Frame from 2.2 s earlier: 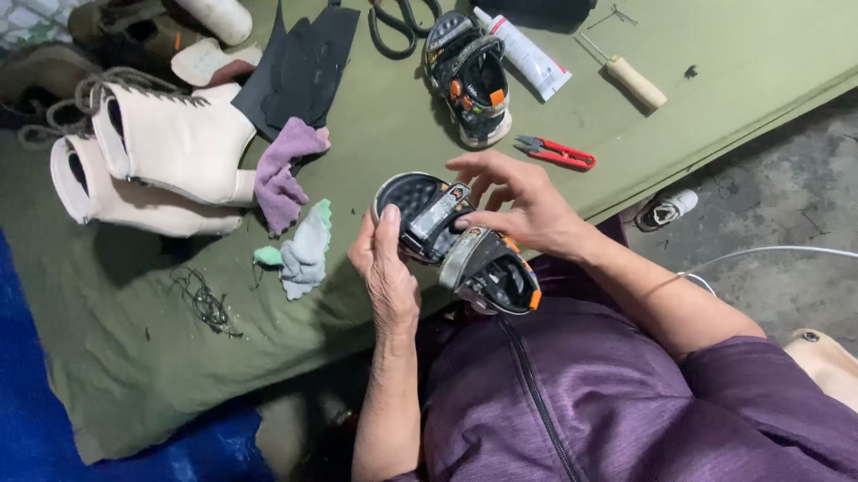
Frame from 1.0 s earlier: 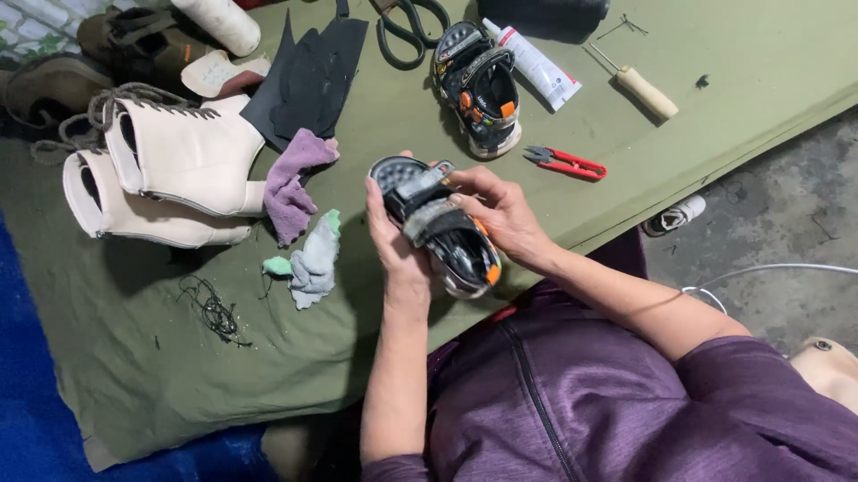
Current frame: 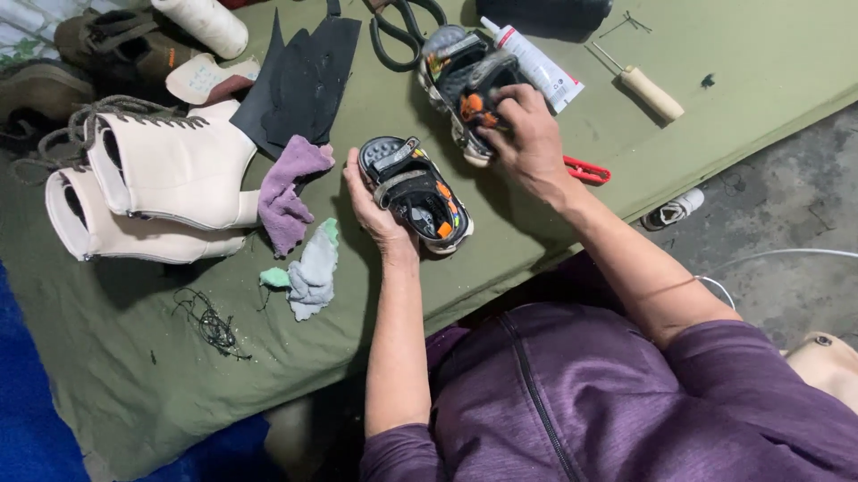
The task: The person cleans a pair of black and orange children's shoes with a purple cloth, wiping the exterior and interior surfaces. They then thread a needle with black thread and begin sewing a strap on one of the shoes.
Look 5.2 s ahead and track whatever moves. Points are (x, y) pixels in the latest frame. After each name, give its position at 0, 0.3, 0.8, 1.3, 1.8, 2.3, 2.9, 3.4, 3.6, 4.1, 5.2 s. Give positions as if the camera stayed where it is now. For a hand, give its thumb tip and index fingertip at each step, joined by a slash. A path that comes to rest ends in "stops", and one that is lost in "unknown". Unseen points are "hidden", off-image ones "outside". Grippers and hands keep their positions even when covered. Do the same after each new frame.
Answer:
black and orange child's sandal: (416, 194) (429, 197) (415, 182) (438, 151) (459, 147) (450, 181) (455, 191) (457, 211) (457, 213) (451, 206) (465, 221)
black and orange child's sandal: (469, 94) (467, 115) (335, 188) (335, 204) (385, 190) (369, 173) stops
left hand: (345, 174)/(353, 148) (387, 171)/(361, 143) (284, 215)/(314, 168) (301, 235)/(350, 173) (355, 193)/(355, 185) (421, 195)/(389, 165) (437, 201)/(394, 169) (445, 199)/(385, 171) (456, 205)/(394, 176) (493, 209)/(441, 179) (496, 217)/(452, 179)
right hand: (480, 128)/(500, 121) (488, 178)/(508, 176) (422, 267)/(427, 204) (450, 207)/(464, 184) (467, 218)/(493, 196) (459, 254)/(495, 222) (465, 267)/(501, 221) (490, 292)/(502, 205) (498, 292)/(495, 200) (481, 182)/(479, 165) (488, 170)/(486, 158)

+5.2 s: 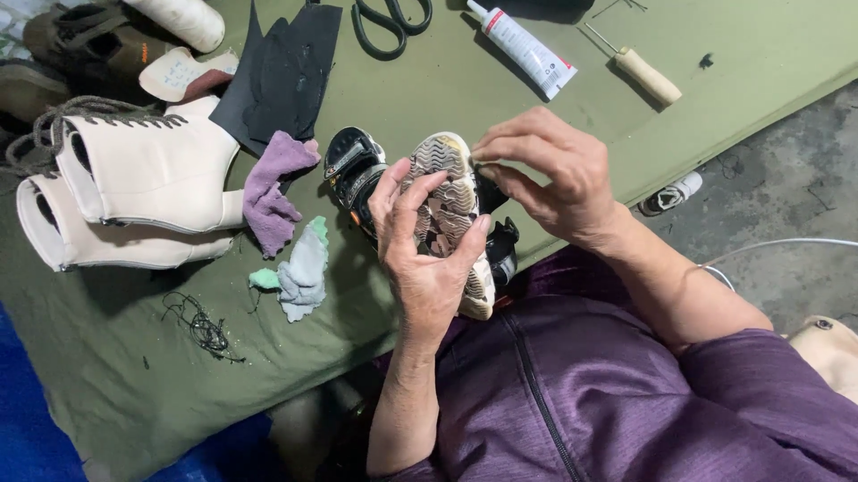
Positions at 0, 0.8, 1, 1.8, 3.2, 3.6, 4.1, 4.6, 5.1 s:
black and orange child's sandal: (456, 221) (465, 229) (467, 231) (465, 229) (454, 229) (409, 198) (409, 175) (425, 186) (435, 190)
left hand: (488, 214)/(440, 177) (496, 227)/(452, 181) (495, 224)/(449, 178) (493, 223)/(452, 175) (420, 202)/(407, 146) (363, 195)/(400, 133) (341, 202)/(336, 151) (397, 218)/(342, 161) (441, 171)/(390, 147)
right hand: (479, 165)/(476, 153) (497, 155)/(502, 160) (504, 147)/(503, 150) (487, 169)/(488, 178) (518, 198)/(464, 190) (477, 220)/(462, 156) (467, 224)/(460, 159) (483, 220)/(469, 169) (486, 222)/(476, 179)

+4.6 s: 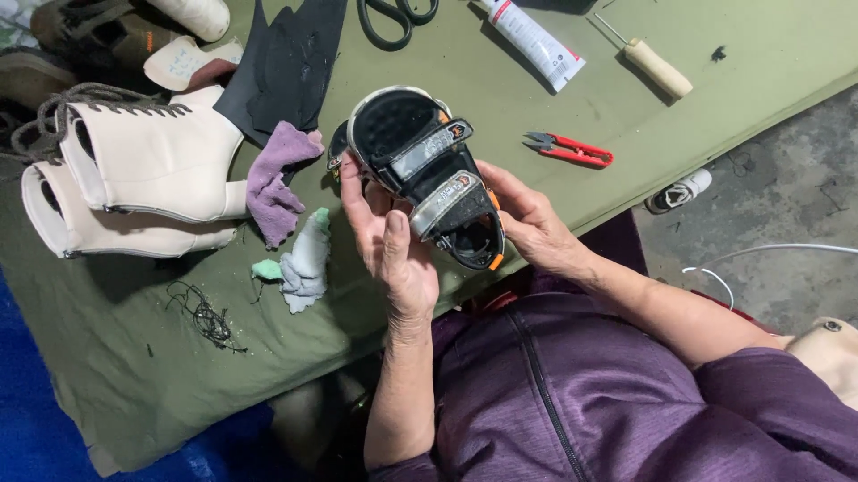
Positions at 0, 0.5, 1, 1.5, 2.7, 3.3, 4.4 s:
black and orange child's sandal: (426, 177) (436, 182) (450, 157) (423, 164) (428, 166) (436, 182) (445, 189)
red thread snips: (570, 149) (570, 149) (559, 144) (597, 99) (605, 115) stops
purple cloth: (277, 181) (277, 181) (277, 181) (277, 181) (399, 69) (386, 122) (422, 146)
left hand: (396, 208)/(343, 150) (442, 162)/(391, 137) (451, 139)/(410, 114) (403, 155)/(365, 133) (410, 161)/(376, 130) (421, 174)/(390, 138) (421, 171)/(383, 132)
right hand: (485, 212)/(471, 161) (488, 215)/(479, 171) (551, 160)/(562, 122) (565, 100)/(568, 83) (383, 21)/(376, 44) (411, 110)/(398, 103) (437, 120)/(462, 134)

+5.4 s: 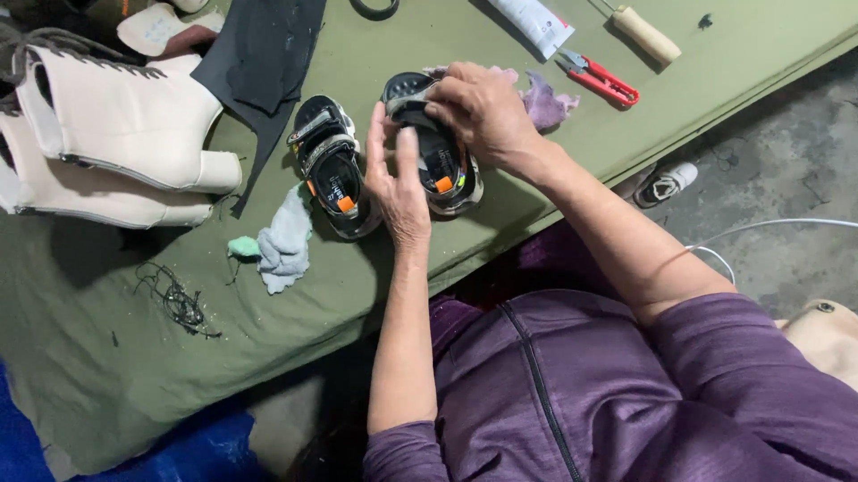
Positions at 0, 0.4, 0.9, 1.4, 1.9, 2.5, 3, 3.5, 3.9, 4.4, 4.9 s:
black and orange child's sandal: (434, 147) (437, 157) (442, 171) (431, 151) (441, 137) (449, 135) (441, 142) (424, 156) (425, 154) (421, 161) (418, 162)
left hand: (405, 133)/(379, 106) (414, 127)/(398, 115) (405, 141)/(391, 124) (427, 172)/(403, 143) (437, 170)/(420, 146) (474, 171)/(454, 147) (433, 156)/(434, 157) (371, 188)/(375, 191) (359, 197)/(360, 193) (403, 172)/(411, 152) (411, 177)/(430, 169)
right hand: (426, 105)/(431, 103) (420, 85)/(425, 82) (385, 128)/(371, 116) (429, 87)/(412, 104) (457, 133)/(468, 144) (463, 156)/(488, 170) (450, 175)/(427, 128) (422, 188)/(413, 157) (424, 180)/(420, 151) (425, 173)/(437, 163) (405, 171)/(420, 154)

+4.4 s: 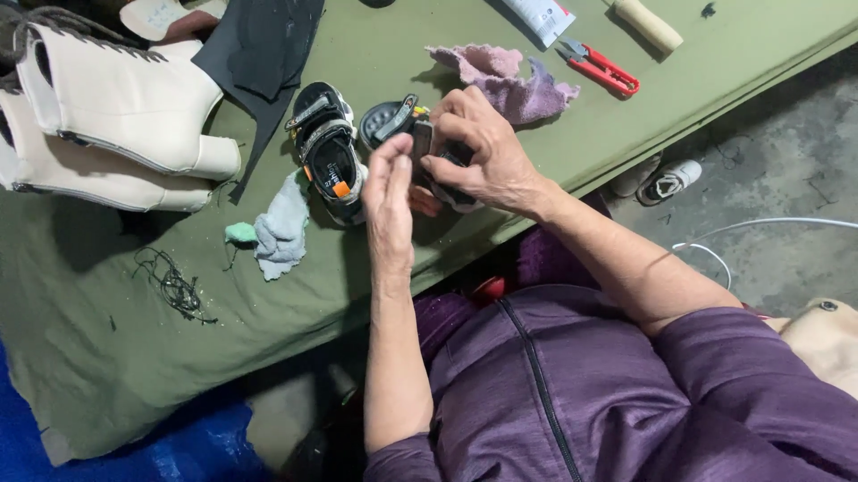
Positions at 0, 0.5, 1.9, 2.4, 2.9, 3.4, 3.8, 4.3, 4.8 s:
black and orange child's sandal: (421, 147) (417, 149) (426, 155) (428, 155) (430, 127) (430, 124) (420, 115) (415, 113) (440, 118)
purple cloth: (509, 83) (509, 83) (509, 83) (509, 83) (482, 64) (483, 72) (478, 91) (459, 136) (525, 80)
left hand: (403, 158)/(411, 139) (410, 164)/(430, 157) (431, 155)/(465, 151) (443, 148)/(459, 158) (427, 110)/(428, 140) (469, 131)/(455, 131) (448, 109)/(431, 120) (442, 117)/(429, 132) (463, 178)/(462, 178)
right hand: (424, 158)/(437, 149) (404, 156)/(420, 141) (436, 124)/(445, 116) (444, 127)/(442, 125) (484, 87)/(490, 48) (498, 92)/(498, 82) (469, 127)/(463, 114) (486, 141)/(478, 135) (549, 83)/(539, 65)

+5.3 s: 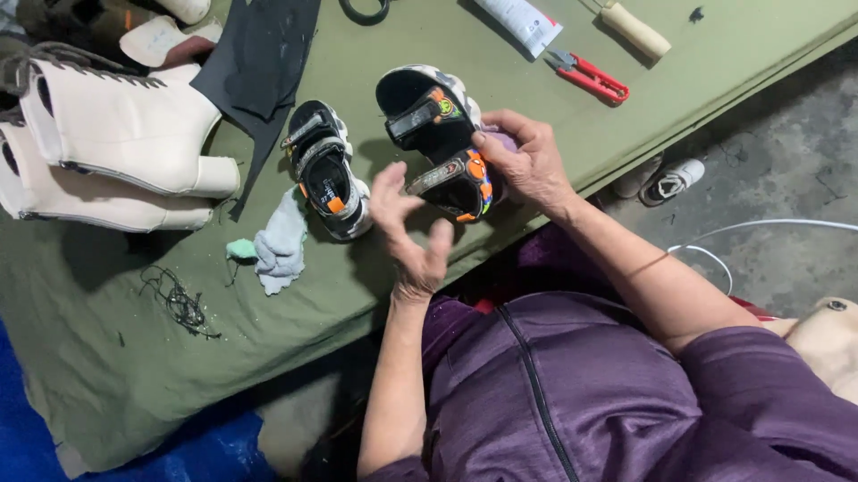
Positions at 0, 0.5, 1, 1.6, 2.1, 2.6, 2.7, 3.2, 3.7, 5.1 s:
black and orange child's sandal: (437, 142) (426, 137) (457, 141) (431, 121) (422, 128) (413, 110) (413, 108) (416, 114) (422, 115) (417, 105)
purple cloth: (499, 141) (504, 92) (470, 48) (474, 29) (513, 143) (463, 129) (465, 131) (477, 142) (491, 111) (406, 98)
left hand: (445, 218)/(424, 201) (416, 140)/(414, 116) (447, 128)/(433, 131) (416, 113)/(413, 116) (442, 172)/(403, 111) (450, 146)/(432, 115) (444, 145)/(433, 101) (449, 142)/(426, 107) (453, 145)/(424, 126) (450, 134)/(432, 110)
right hand: (467, 137)/(467, 124) (530, 72)/(519, 98) (480, 73)/(475, 75) (489, 33)/(481, 29) (512, 139)/(514, 123) (452, 188)/(445, 147) (433, 158)/(434, 128) (461, 172)/(445, 149) (497, 150)/(507, 134) (438, 157)/(460, 157)

